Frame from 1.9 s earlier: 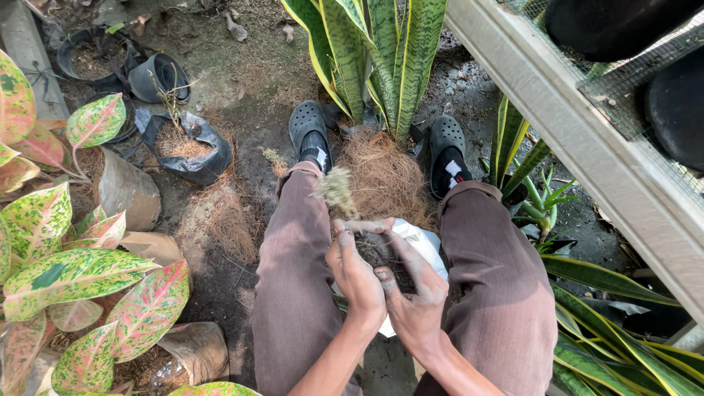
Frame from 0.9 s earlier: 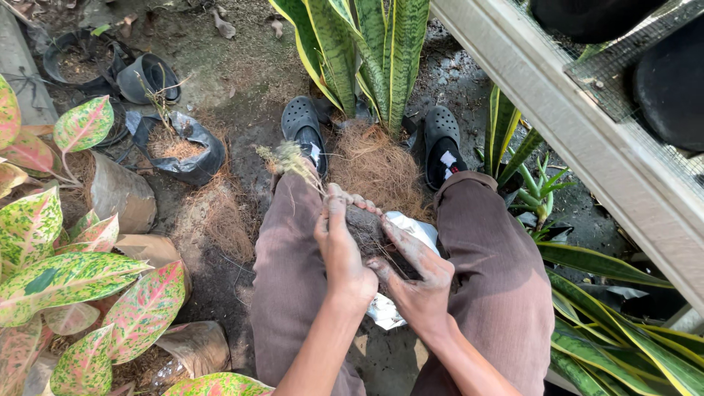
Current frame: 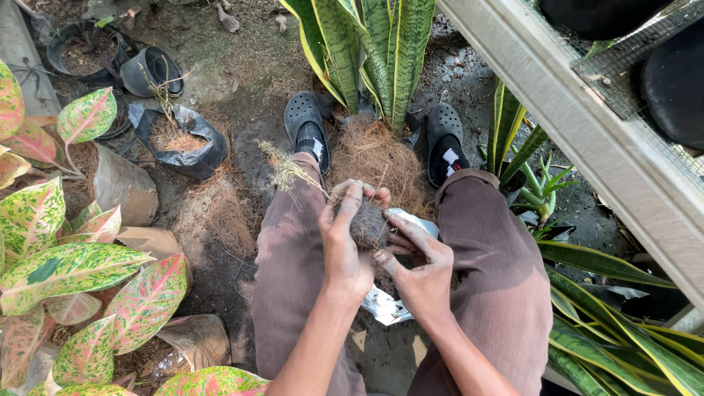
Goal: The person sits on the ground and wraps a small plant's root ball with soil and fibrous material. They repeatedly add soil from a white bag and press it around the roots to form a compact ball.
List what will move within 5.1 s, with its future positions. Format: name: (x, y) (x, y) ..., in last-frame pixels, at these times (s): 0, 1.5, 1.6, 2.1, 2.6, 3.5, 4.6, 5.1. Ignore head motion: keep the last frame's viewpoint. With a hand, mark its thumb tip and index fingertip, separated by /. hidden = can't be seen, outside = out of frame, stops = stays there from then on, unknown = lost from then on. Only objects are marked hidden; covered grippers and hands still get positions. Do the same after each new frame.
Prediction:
small plant with soil root ball: (368, 225) (358, 239) (360, 238) (371, 218) (350, 220) stops
left hand: (352, 189)/(362, 188) (332, 190)/(340, 216) (335, 190)/(341, 216) (335, 194)/(355, 189) (322, 194)/(343, 192) (326, 191)/(342, 192) stops
right hand: (375, 256)/(392, 216) (370, 260)/(378, 240) (373, 259)/(381, 238) (391, 238)/(401, 220) (404, 232)/(400, 228) (377, 266)/(400, 237) (405, 243)/(419, 232) (400, 243)/(400, 227)

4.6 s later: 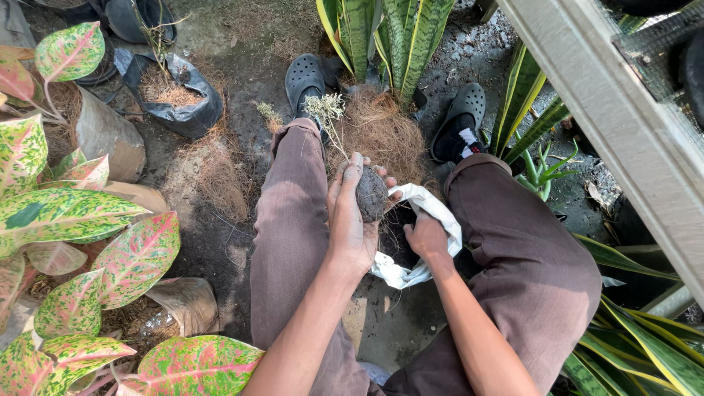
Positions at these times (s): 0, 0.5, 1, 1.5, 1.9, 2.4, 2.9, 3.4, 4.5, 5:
right hand: (405, 228)/(419, 218) (397, 228)/(398, 213) (397, 257)/(405, 216) (384, 231)/(405, 216) (398, 216)/(408, 205) (388, 220)/(400, 199) (392, 210)/(393, 197) (399, 203)/(399, 195) (380, 241)/(399, 218) (407, 244)/(407, 218)

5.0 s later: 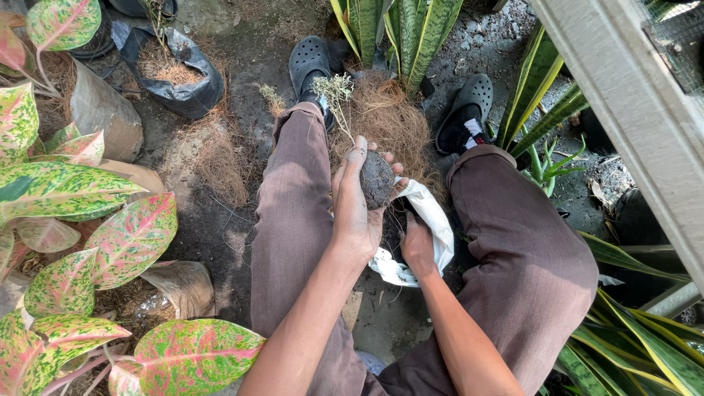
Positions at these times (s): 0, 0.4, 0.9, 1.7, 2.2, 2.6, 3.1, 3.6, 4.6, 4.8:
small plant with soil root ball: (374, 180) (374, 180) (378, 185) (391, 200) (374, 237) (372, 250) (382, 261) (384, 273) (398, 269) (399, 269)
handful of dark soil: hidden hidden (387, 227) (388, 228) (398, 222) (394, 222) (397, 232) (403, 228) stops
left hand: (358, 145)/(373, 151) (356, 145)/(373, 152) (359, 148)/(376, 154) (375, 165)/(391, 172) (360, 204)/(377, 207) (357, 220)/(377, 223) (369, 230)/(388, 232) (370, 244)/(389, 245) (385, 236)/(403, 240) (384, 235)/(403, 237)
right hand: (409, 236)/(410, 210) (385, 217)/(402, 202) (392, 205)/(387, 202) (396, 201)/(388, 206) (412, 207)/(390, 212) (402, 207)/(384, 218) (408, 213)/(398, 218) (409, 204)/(401, 212) (406, 209)/(395, 216) (406, 205)/(392, 215)

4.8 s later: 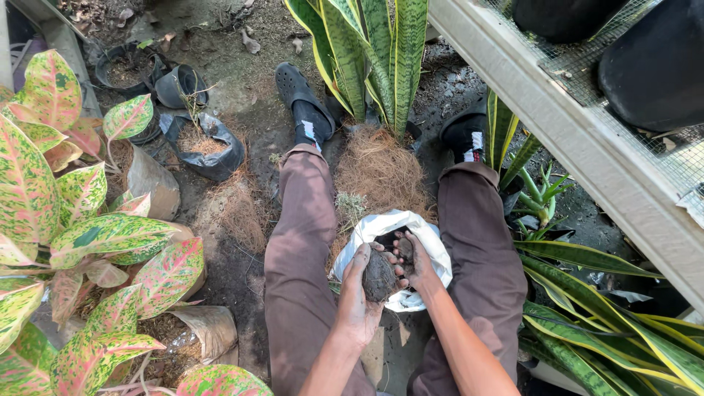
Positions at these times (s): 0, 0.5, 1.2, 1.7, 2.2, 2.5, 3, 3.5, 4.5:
small plant with soil root ball: (377, 276) (359, 272) (367, 269) stops
left hand: (361, 247)/(380, 249) (343, 246)/(360, 247) (352, 244)/(368, 248) stops

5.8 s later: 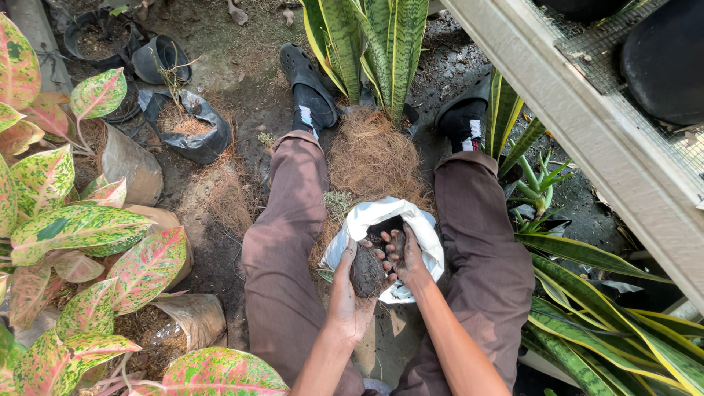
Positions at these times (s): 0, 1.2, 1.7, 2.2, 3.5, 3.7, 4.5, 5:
small plant with soil root ball: (366, 272) (373, 256) (376, 249) (391, 261) (398, 277) (404, 281) (396, 263) (401, 258)
handful of dark soil: (399, 246) (407, 236) (405, 262) hidden hidden hidden hidden hidden
left hand: (351, 244)/(369, 248) (361, 231)/(370, 231) (400, 246)/(381, 231) (376, 241)/(392, 244) (379, 249)/(399, 262) (390, 256)/(405, 256) (425, 262)/(408, 253) (417, 252)/(411, 244)
right hand: (406, 226)/(396, 234) (406, 247)/(411, 223) (394, 275)/(406, 240) (409, 230)/(379, 234) (413, 246)/(385, 242) (410, 263)/(410, 249) (419, 233)/(393, 228) (432, 222)/(393, 224)

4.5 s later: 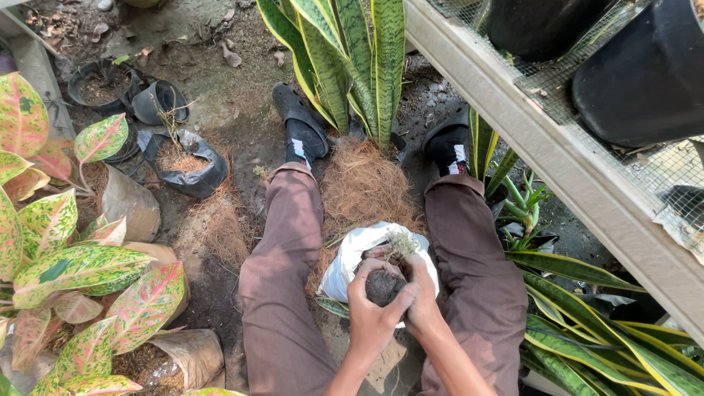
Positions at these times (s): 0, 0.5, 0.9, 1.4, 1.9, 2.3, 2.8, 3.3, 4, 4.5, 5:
small plant with soil root ball: (385, 287) (389, 282) (393, 283) (396, 287) (398, 296) (397, 294) (397, 294) (394, 275) (399, 289) (390, 289) (392, 295)
left hand: (411, 286)/(395, 277) (403, 277)/(398, 269) (413, 278)/(405, 269) (387, 266)/(386, 255) (380, 263)/(403, 272) (379, 267)/(396, 268) (373, 263)/(400, 264) (363, 265)/(395, 248) (373, 267)/(402, 257) (356, 271)/(381, 262) (372, 276)/(383, 264)
right hand: (408, 256)/(383, 252) (418, 246)/(381, 249) (417, 248)/(391, 245) (416, 241)/(393, 228) (420, 253)/(391, 255) (407, 270)/(410, 256) (418, 269)/(413, 259) (385, 277)/(405, 241) (411, 295)/(418, 263) (394, 292)/(405, 273) (397, 294)/(412, 277)

